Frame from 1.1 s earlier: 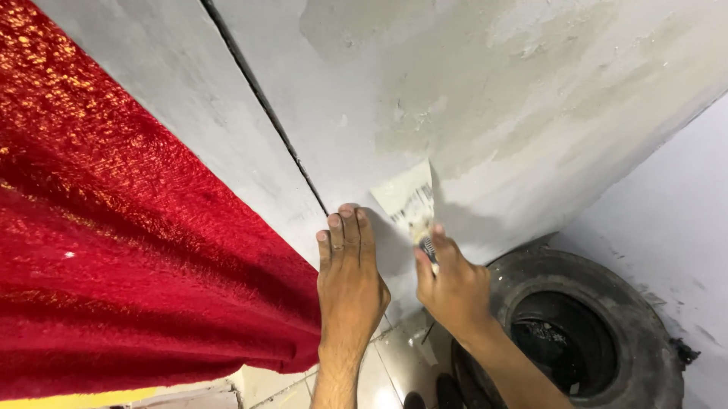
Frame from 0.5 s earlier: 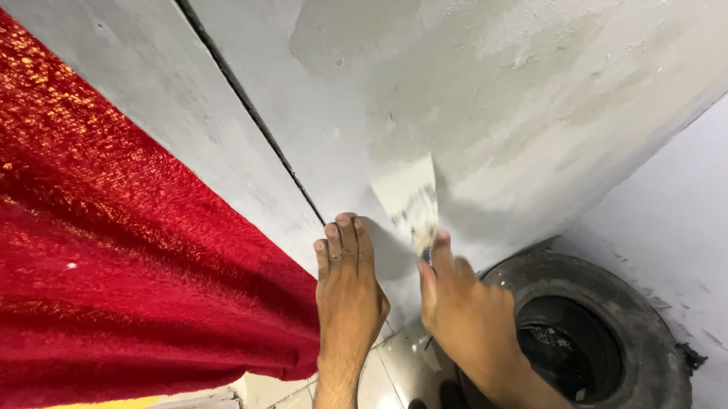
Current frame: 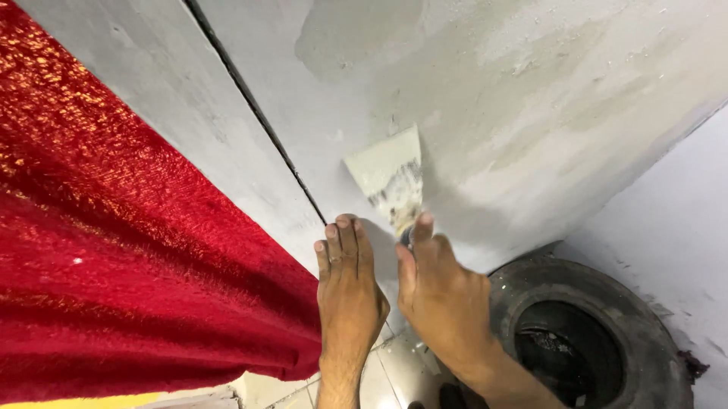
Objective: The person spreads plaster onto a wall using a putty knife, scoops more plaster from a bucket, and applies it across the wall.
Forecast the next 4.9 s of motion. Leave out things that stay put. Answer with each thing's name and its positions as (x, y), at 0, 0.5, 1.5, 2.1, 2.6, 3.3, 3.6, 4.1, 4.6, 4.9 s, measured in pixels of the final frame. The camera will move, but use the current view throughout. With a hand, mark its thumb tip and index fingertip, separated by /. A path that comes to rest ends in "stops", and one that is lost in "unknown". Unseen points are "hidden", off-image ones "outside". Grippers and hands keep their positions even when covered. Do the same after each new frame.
putty knife with black and yellow handle: (399, 207) (440, 252) (661, 364) outside outside outside outside outside stops
left hand: (354, 279)/(352, 226) (361, 287)/(355, 230) (585, 388)/(586, 329) outside outside outside outside outside outside outside
right hand: (403, 257)/(426, 222) (453, 295)/(471, 268) (650, 399)/(691, 389) outside outside outside outside outside outside outside

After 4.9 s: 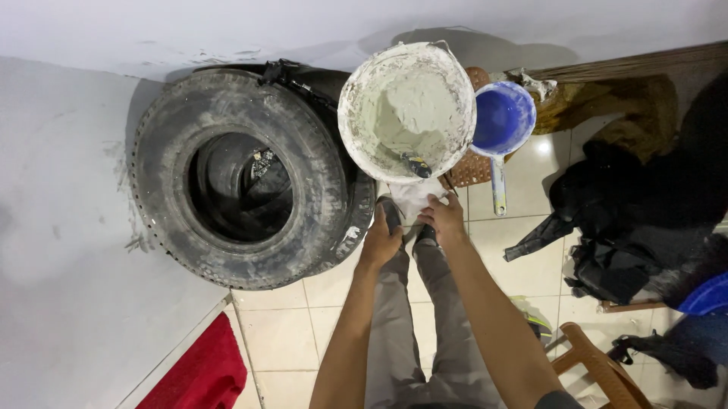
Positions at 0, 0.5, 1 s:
left hand: (399, 226)/(377, 203) (395, 206)/(377, 194) (395, 205)/(388, 197)
right hand: (430, 196)/(438, 192) (422, 210)/(426, 200) (417, 204)/(423, 190)

